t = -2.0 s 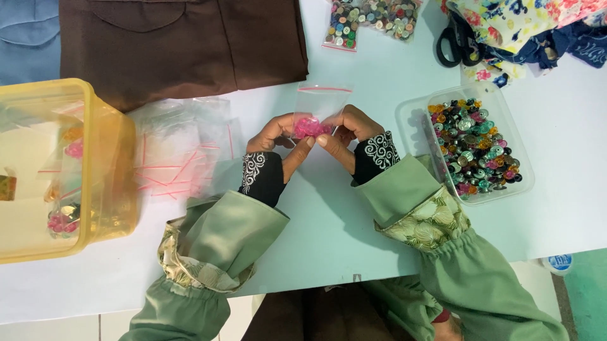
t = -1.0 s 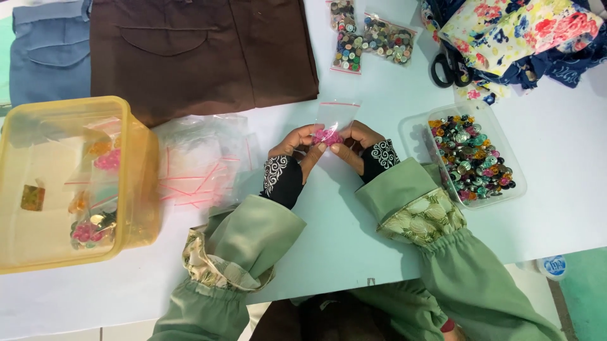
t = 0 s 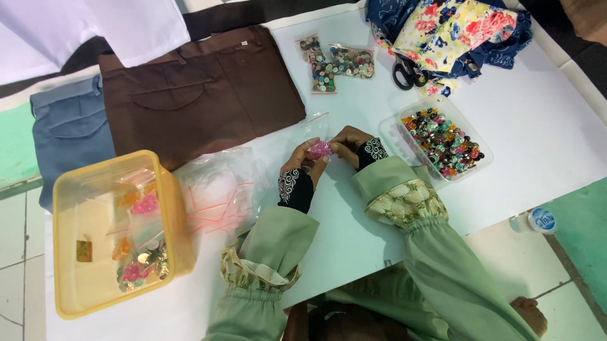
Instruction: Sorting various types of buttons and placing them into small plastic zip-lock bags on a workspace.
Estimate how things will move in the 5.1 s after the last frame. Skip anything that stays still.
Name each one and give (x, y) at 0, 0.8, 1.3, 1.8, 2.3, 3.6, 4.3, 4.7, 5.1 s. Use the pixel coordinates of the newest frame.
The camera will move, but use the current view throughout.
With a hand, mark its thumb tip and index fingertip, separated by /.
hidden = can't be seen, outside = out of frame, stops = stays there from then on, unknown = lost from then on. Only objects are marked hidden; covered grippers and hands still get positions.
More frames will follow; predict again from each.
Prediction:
zip-lock bag of pink buttons: (319, 142) (322, 147) (315, 135) (319, 127) (321, 125) (325, 141) (324, 145) (320, 151) (318, 153)
left hand: (326, 158)/(314, 141) (315, 155)/(314, 148) (306, 133)/(306, 131) (313, 134)/(309, 127) (322, 136)/(314, 125) (321, 132)/(315, 130) (321, 126)/(320, 130) (312, 136)/(310, 126) (315, 147)/(311, 130)
right hand: (329, 140)/(330, 142) (323, 145)/(325, 146) (321, 130)/(321, 136) (321, 138)/(322, 133) (324, 128)/(319, 128) (325, 130)/(322, 132) (326, 127)/(320, 134) (326, 128)/(318, 134) (319, 130)/(315, 132)

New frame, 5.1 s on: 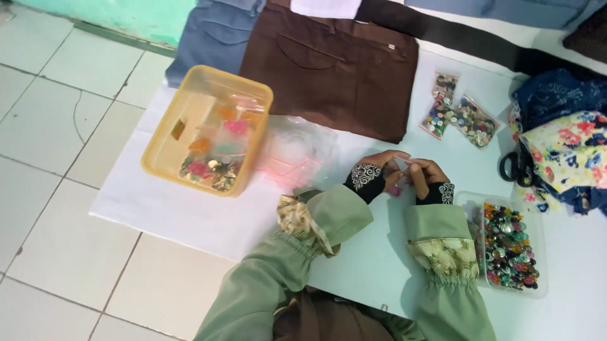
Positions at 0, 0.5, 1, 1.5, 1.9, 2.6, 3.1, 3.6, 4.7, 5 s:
zip-lock bag of pink buttons: (397, 181) (339, 194) (230, 141) (236, 139) hidden hidden hidden hidden hidden hidden
left hand: (398, 174)/(406, 158) (343, 187)/(351, 171) (205, 180)/(233, 134) (221, 134)/(234, 127) (308, 151)/(313, 144) (498, 226)/(502, 221) (528, 231)/(528, 222) (526, 218)/(523, 212) (418, 209)/(433, 193) (423, 210)/(435, 191)
right hand: (414, 164)/(408, 162) (350, 181)/(356, 172) (251, 134)/(244, 127) (289, 231)/(283, 227) (364, 237)/(365, 238) (497, 234)/(495, 229) (513, 239)/(513, 238) (478, 212)/(481, 213) (429, 209)/(426, 203) (429, 211)/(428, 198)

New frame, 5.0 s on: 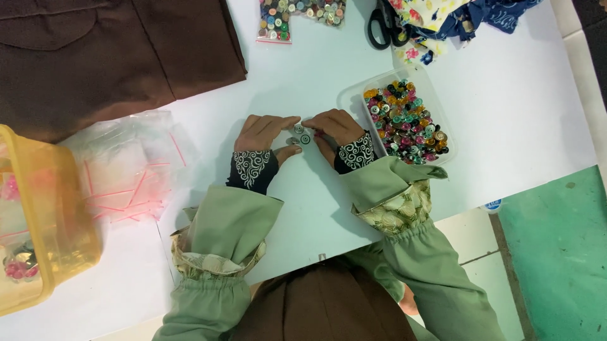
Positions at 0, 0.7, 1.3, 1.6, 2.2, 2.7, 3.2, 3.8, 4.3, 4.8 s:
left hand: (300, 144)/(297, 118) (304, 142)/(300, 115) (387, 150)/(393, 138) (403, 124)/(380, 128) (417, 111)/(398, 105) (400, 143)/(388, 122) (389, 145)/(381, 129) (400, 141)/(398, 127) (401, 142)/(398, 128) (284, 139)/(276, 126)
right hand: (315, 135)/(304, 124) (315, 132)/(309, 124) (424, 115)/(436, 107) (389, 155)/(389, 140) (413, 121)/(420, 116) (397, 136)/(408, 135) (400, 137)/(390, 131) (419, 149)/(427, 161) (416, 147)/(414, 138) (344, 153)/(342, 145)

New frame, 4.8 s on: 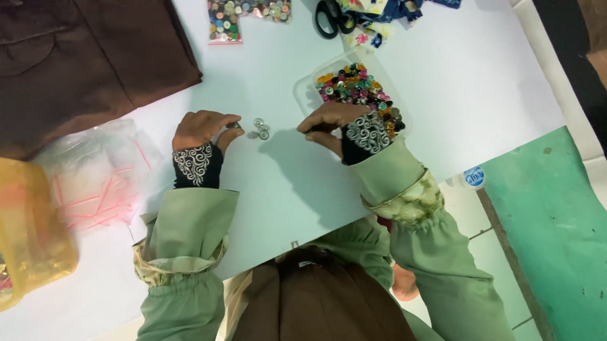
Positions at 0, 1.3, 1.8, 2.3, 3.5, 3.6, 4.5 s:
left hand: (243, 125)/(233, 114) (249, 135)/(238, 115) (250, 131)/(236, 116) (242, 126)/(235, 128) (377, 125)/(372, 122) (376, 124)/(372, 121) (347, 104)/(349, 88)
right hand: (303, 132)/(300, 124) (272, 127)/(267, 116) (270, 128)/(266, 122) (263, 117)/(262, 111) (386, 102)/(383, 94) (390, 101)/(392, 97) (353, 104)/(352, 103)

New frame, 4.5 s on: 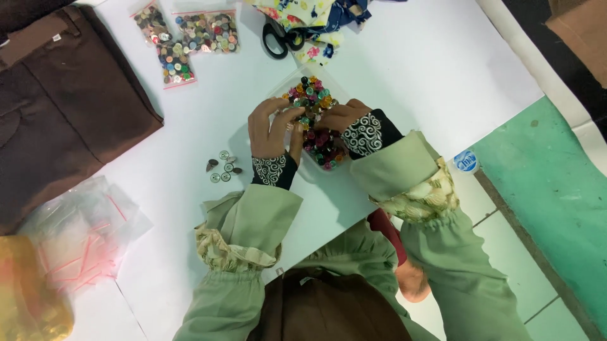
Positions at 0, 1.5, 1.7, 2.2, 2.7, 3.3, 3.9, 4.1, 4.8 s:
left hand: (304, 124)/(302, 108) (281, 111)/(289, 92) (279, 109)/(287, 90) (278, 107)/(283, 88) (272, 103)/(285, 84) (275, 100)/(282, 85) (278, 99)/(279, 81) (276, 103)/(283, 86) (274, 106)/(283, 86)
right hand: (317, 118)/(317, 117) (318, 107)/(302, 111) (304, 128)/(302, 122) (301, 111)/(293, 107) (311, 131)/(310, 125) (291, 129)/(285, 115) (294, 115)/(288, 108) (288, 132)/(289, 118) (299, 101)/(297, 91)

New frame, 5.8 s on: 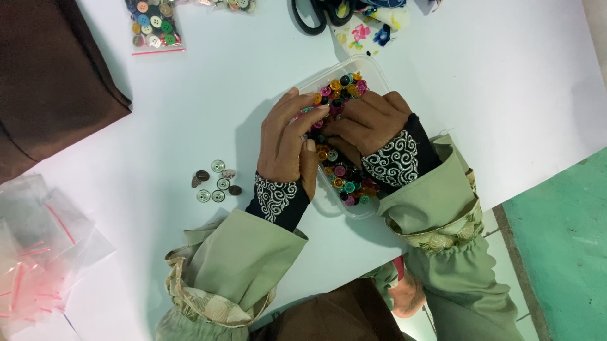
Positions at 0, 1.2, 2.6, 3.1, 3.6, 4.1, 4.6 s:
left hand: (307, 137)/(324, 109) (363, 193)/(346, 175) (369, 197)/(349, 180) (373, 212)/(350, 191) (332, 275)/(338, 235) (193, 208)/(176, 195) (196, 189)/(196, 184)
right hand: (320, 139)/(327, 128) (361, 100)/(355, 102) (359, 82)/(371, 83) (348, 83)/(368, 99) (360, 98)/(361, 95) (215, 171)/(226, 164) (220, 172)/(234, 162)

